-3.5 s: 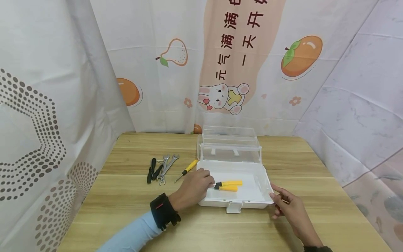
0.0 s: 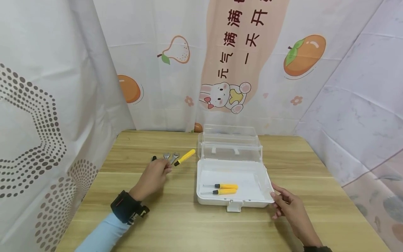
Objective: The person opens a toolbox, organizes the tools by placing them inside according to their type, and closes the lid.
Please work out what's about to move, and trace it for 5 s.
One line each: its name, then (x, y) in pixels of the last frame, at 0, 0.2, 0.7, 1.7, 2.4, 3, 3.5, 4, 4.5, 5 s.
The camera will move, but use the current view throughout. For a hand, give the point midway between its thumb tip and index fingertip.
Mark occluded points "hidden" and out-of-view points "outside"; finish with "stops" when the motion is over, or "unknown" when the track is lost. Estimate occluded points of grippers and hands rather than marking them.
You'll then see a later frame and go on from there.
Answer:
yellow-handled screwdriver: (181, 160) (182, 159) (189, 164) (194, 166) (198, 167) (201, 168) (205, 171) (207, 171) (212, 172) (217, 176)
left hand: (173, 171) (175, 170) (180, 173) (184, 174) (189, 174) (191, 175) (194, 177) (197, 177) (202, 177) (206, 178)

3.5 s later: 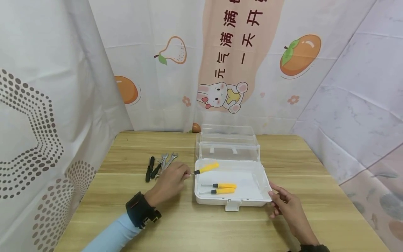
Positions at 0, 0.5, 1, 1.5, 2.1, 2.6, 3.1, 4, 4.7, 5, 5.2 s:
yellow-handled screwdriver: (202, 170) (205, 171) (210, 172) (215, 176) (220, 180) (220, 185) stops
left hand: (192, 176) (195, 176) (199, 177) (203, 178) (208, 181) (209, 185) (208, 186) (165, 175) stops

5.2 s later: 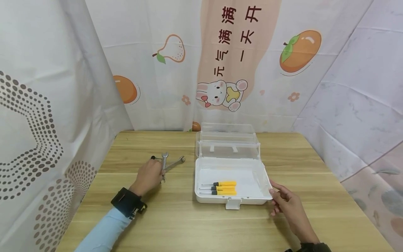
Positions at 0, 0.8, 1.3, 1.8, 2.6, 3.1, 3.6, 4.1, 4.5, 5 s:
silver open-end wrench: (171, 167) (174, 158) (175, 156) (177, 156) (182, 155) (186, 157) (190, 157) (197, 158) (199, 158) (203, 158)
left hand: (165, 174) (166, 165) (167, 163) (169, 163) (174, 162) (178, 163) (182, 163) (187, 163) (191, 163) (195, 162)

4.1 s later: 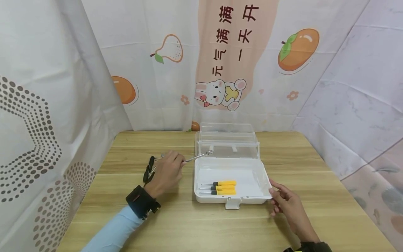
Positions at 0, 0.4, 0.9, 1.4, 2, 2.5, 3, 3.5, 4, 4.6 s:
silver open-end wrench: (196, 157) (198, 158) (202, 158) (206, 158) (210, 158) (216, 159) (220, 160) (221, 161) stops
left hand: (186, 163) (190, 163) (194, 162) (199, 161) (204, 160) (207, 161) (213, 161) (214, 162) (215, 162) (173, 172)

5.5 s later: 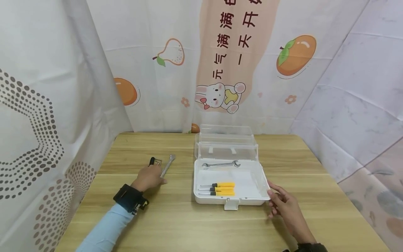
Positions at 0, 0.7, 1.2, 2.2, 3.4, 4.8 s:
silver open-end wrench: (166, 168) (173, 169) (172, 169) (171, 161) (175, 157) (188, 158)
left hand: (165, 183) (166, 181) (163, 176) (162, 167) (164, 163) (178, 161)

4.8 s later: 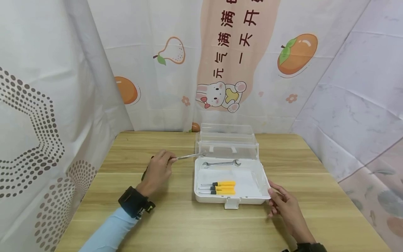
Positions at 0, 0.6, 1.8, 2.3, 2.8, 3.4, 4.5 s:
silver open-end wrench: (188, 157) (195, 157) (207, 156) (211, 156) (216, 156) (220, 155) (220, 156)
left hand: (178, 160) (186, 159) (200, 157) (203, 156) (208, 157) (212, 156) (176, 164)

